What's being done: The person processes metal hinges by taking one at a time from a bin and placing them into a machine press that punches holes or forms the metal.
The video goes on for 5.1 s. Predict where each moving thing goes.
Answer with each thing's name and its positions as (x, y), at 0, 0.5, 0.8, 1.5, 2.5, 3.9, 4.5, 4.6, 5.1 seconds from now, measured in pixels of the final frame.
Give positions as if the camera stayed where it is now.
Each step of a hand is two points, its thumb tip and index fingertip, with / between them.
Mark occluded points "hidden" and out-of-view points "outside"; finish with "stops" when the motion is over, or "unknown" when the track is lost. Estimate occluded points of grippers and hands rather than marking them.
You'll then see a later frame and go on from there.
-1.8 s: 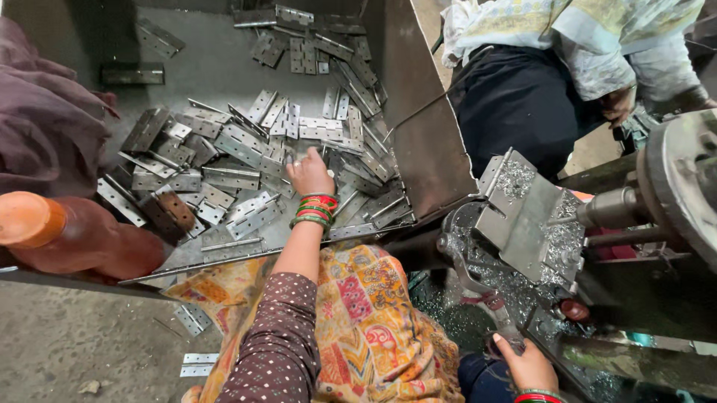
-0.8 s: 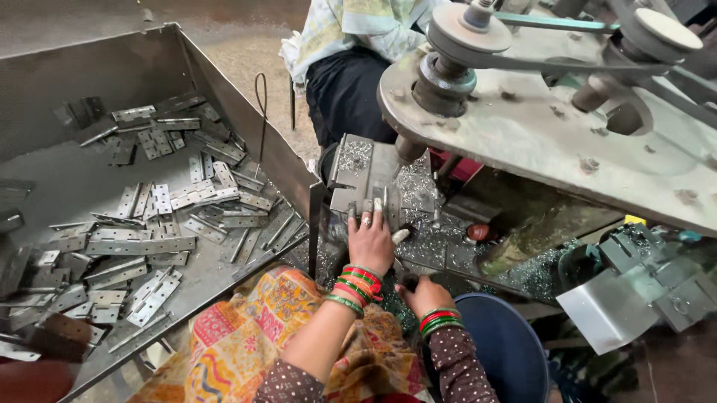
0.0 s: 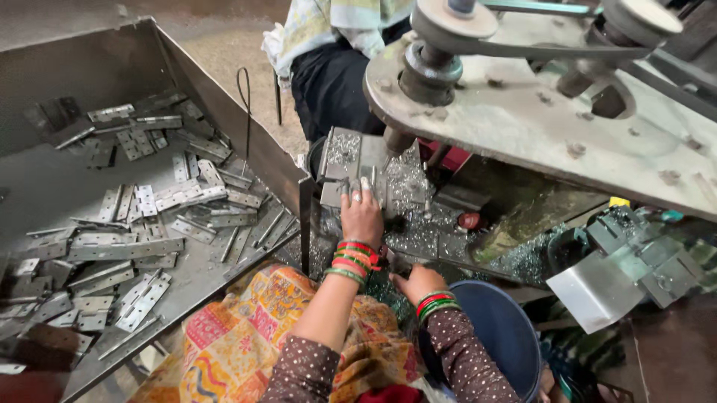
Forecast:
machine lever handle: (398, 264) (399, 271) (395, 281) (395, 269) (394, 263) (400, 268) (396, 282) stops
steel hinge: (367, 182) (371, 179) (373, 173) (370, 161) (377, 174) (377, 194) (372, 181) (374, 177) (372, 172)
left hand: (374, 206)/(369, 201) (373, 202)/(372, 199) (372, 204)/(371, 199) (370, 189)/(370, 183) (381, 195)/(380, 194) (379, 214)/(375, 210) (376, 202)/(376, 197) (377, 202)/(376, 198) (375, 202)/(373, 202)
right hand: (392, 277)/(412, 277) (396, 284)/(415, 285) (390, 296)/(412, 286) (391, 283)/(414, 285) (391, 277)/(412, 275) (393, 280)/(414, 278) (391, 294)/(412, 286) stops

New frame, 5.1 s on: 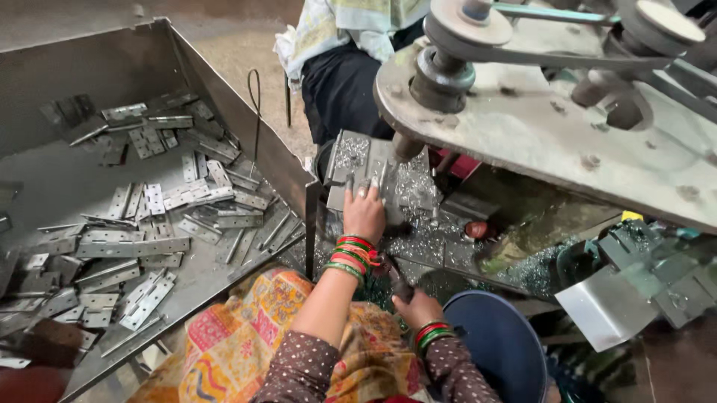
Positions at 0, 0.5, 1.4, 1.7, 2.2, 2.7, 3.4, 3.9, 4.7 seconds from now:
machine lever handle: (399, 281) (399, 280) (415, 260) (415, 260) (415, 260) (423, 257) (408, 260) (411, 268) (405, 284)
large steel hinge: (56, 339) (56, 339) (56, 339) (56, 339) (46, 353) (155, 304) (320, 210) (387, 168) (382, 160)
left hand: (380, 206)/(378, 206) (378, 205)/(376, 204) (282, 294)/(276, 278) (266, 282)/(258, 268) (105, 337)/(69, 336) (162, 309)/(150, 292) (304, 213)/(299, 192) (386, 229)/(382, 215) (377, 207)/(377, 199)
right hand: (393, 296)/(412, 296) (394, 294)/(412, 293) (366, 395)/(362, 345) outside (426, 270)/(427, 242) (429, 264)/(452, 246) (405, 282)/(434, 274) (397, 288)/(428, 278) (401, 295)/(419, 297)

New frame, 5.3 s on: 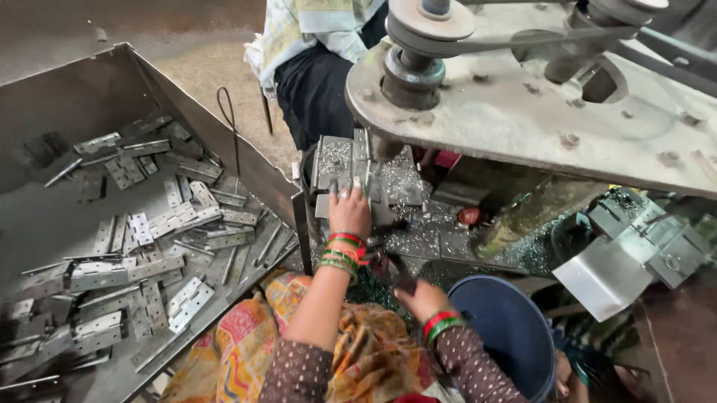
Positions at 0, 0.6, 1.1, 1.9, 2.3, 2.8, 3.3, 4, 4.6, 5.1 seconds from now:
machine lever handle: (397, 274) (399, 270) (399, 274) (399, 268) (401, 267) (402, 268) (401, 256) (398, 279) (397, 254) (404, 279)
large steel hinge: (362, 154) (362, 163) (360, 186) (370, 211) (367, 195) (367, 189) (374, 185) (363, 176) stops
left hand: (363, 202)/(362, 198) (362, 193)/(363, 191) (363, 217)/(366, 213) (367, 228)/(360, 205) (373, 221)/(362, 210) (375, 208)/(362, 200) (374, 203)/(367, 199) (376, 199)/(366, 194) (370, 203)/(365, 200) (372, 198)/(365, 192)
right hand: (395, 286)/(411, 288) (397, 288)/(418, 287) (396, 288)/(417, 290) (394, 282)/(419, 280) (395, 283)/(418, 281) (394, 281)/(415, 280) (398, 274)/(423, 276) (393, 291)/(410, 291) (396, 271)/(419, 271) (397, 293)/(418, 289)

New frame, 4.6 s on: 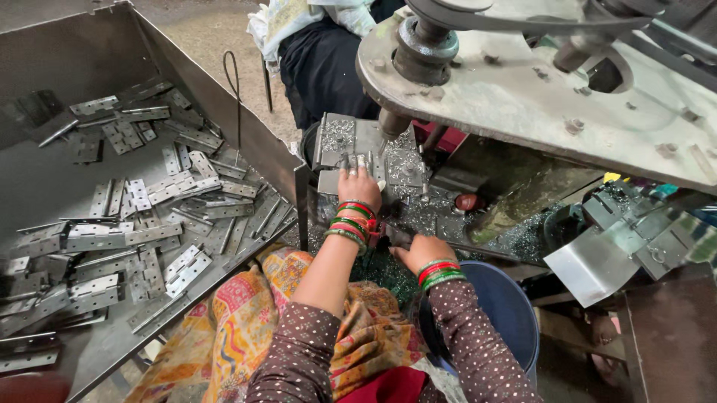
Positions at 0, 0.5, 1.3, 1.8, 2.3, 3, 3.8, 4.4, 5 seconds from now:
machine lever handle: (395, 235) (400, 261) (395, 269) (395, 266) (412, 259) (405, 258) (399, 270) (404, 266) (403, 252)
large steel hinge: (363, 163) (366, 159) (367, 145) (366, 138) (370, 145) (370, 145) (370, 145) hidden hidden
steel hinge: hidden hidden hidden hidden (179, 274) (338, 180) (367, 170) (373, 159) (372, 157)
left hand: (371, 184)/(366, 181) (373, 179)/(367, 173) (368, 178)/(368, 178) (370, 178)/(368, 179) (173, 277)/(160, 271) (329, 197)/(329, 189) (386, 189)/(367, 180) (374, 192)/(373, 186) (374, 183)/(372, 177)
right hand: (393, 252)/(416, 252) (392, 273)/(413, 272) (389, 283)/(403, 280) (389, 279)/(408, 280) (407, 269)/(428, 265) (399, 269)/(422, 269) (394, 280)/(414, 282) (398, 272)/(412, 273) (399, 265)/(416, 268)

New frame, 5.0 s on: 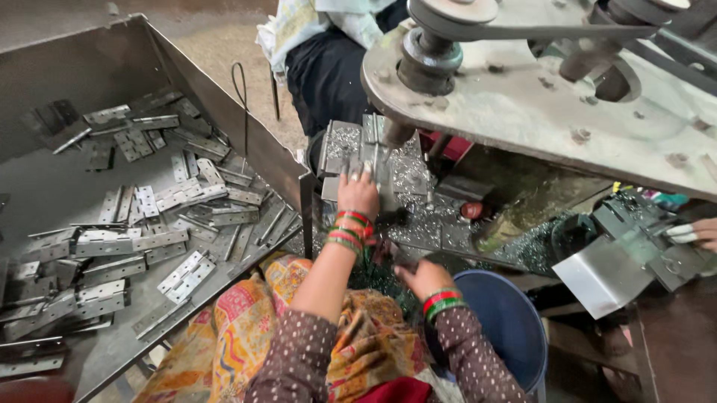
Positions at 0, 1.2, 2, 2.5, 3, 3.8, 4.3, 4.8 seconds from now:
machine lever handle: (402, 257) (403, 266) (399, 261) (397, 274) (396, 276) (398, 256) stops
steel hinge: (371, 162) (381, 206) (371, 189) (365, 175) (366, 172) (370, 166) (369, 155) (368, 148)
left hand: (373, 189)/(371, 182) (379, 234)/(373, 211) (372, 216)/(364, 203) (373, 197)/(367, 197) (368, 199)/(367, 197) (368, 199)/(365, 199) (365, 188)/(366, 187) (370, 184)/(369, 184)
right hand: (397, 271)/(415, 274) (396, 273)/(417, 275) (393, 271)/(415, 273) (393, 287)/(412, 290) (391, 286)/(409, 285) (394, 273)/(411, 274) (396, 272)/(416, 278) (397, 276)/(416, 279)

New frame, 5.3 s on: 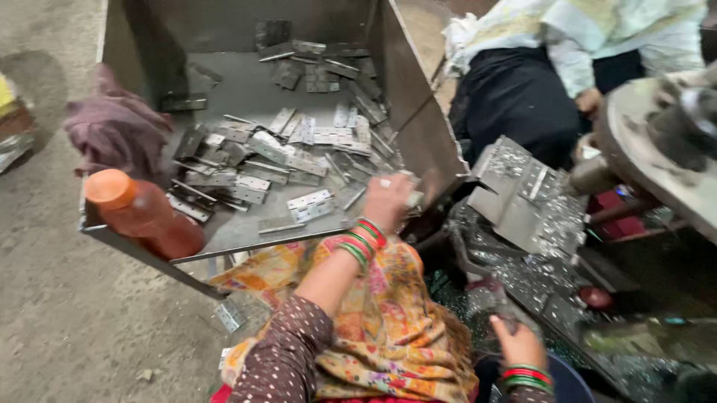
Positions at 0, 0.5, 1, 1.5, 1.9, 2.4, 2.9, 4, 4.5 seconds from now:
machine lever handle: (499, 305) (502, 306) (503, 307) (501, 298) (503, 293) (496, 305) (482, 308) (492, 303) (486, 304)
steel hinge: (304, 163) (297, 161) (327, 168) (519, 207) (519, 220) (525, 202) (521, 203) (524, 182) (530, 183)
left hand: (407, 197)/(412, 186) (300, 162)/(309, 158) (328, 179)/(332, 163) (508, 207)/(518, 193) (507, 251)/(505, 236) (514, 223)/(510, 218) (511, 223)/(506, 218) (511, 205)/(508, 202) (511, 212)/(509, 212)
right hand: (494, 318)/(507, 334) (499, 320)/(518, 334) (496, 314)/(517, 324) (494, 306)/(512, 322) (491, 303)/(509, 320) (488, 313)/(502, 330) (478, 311)/(490, 323) (482, 313)/(499, 328) (478, 313)/(491, 325)

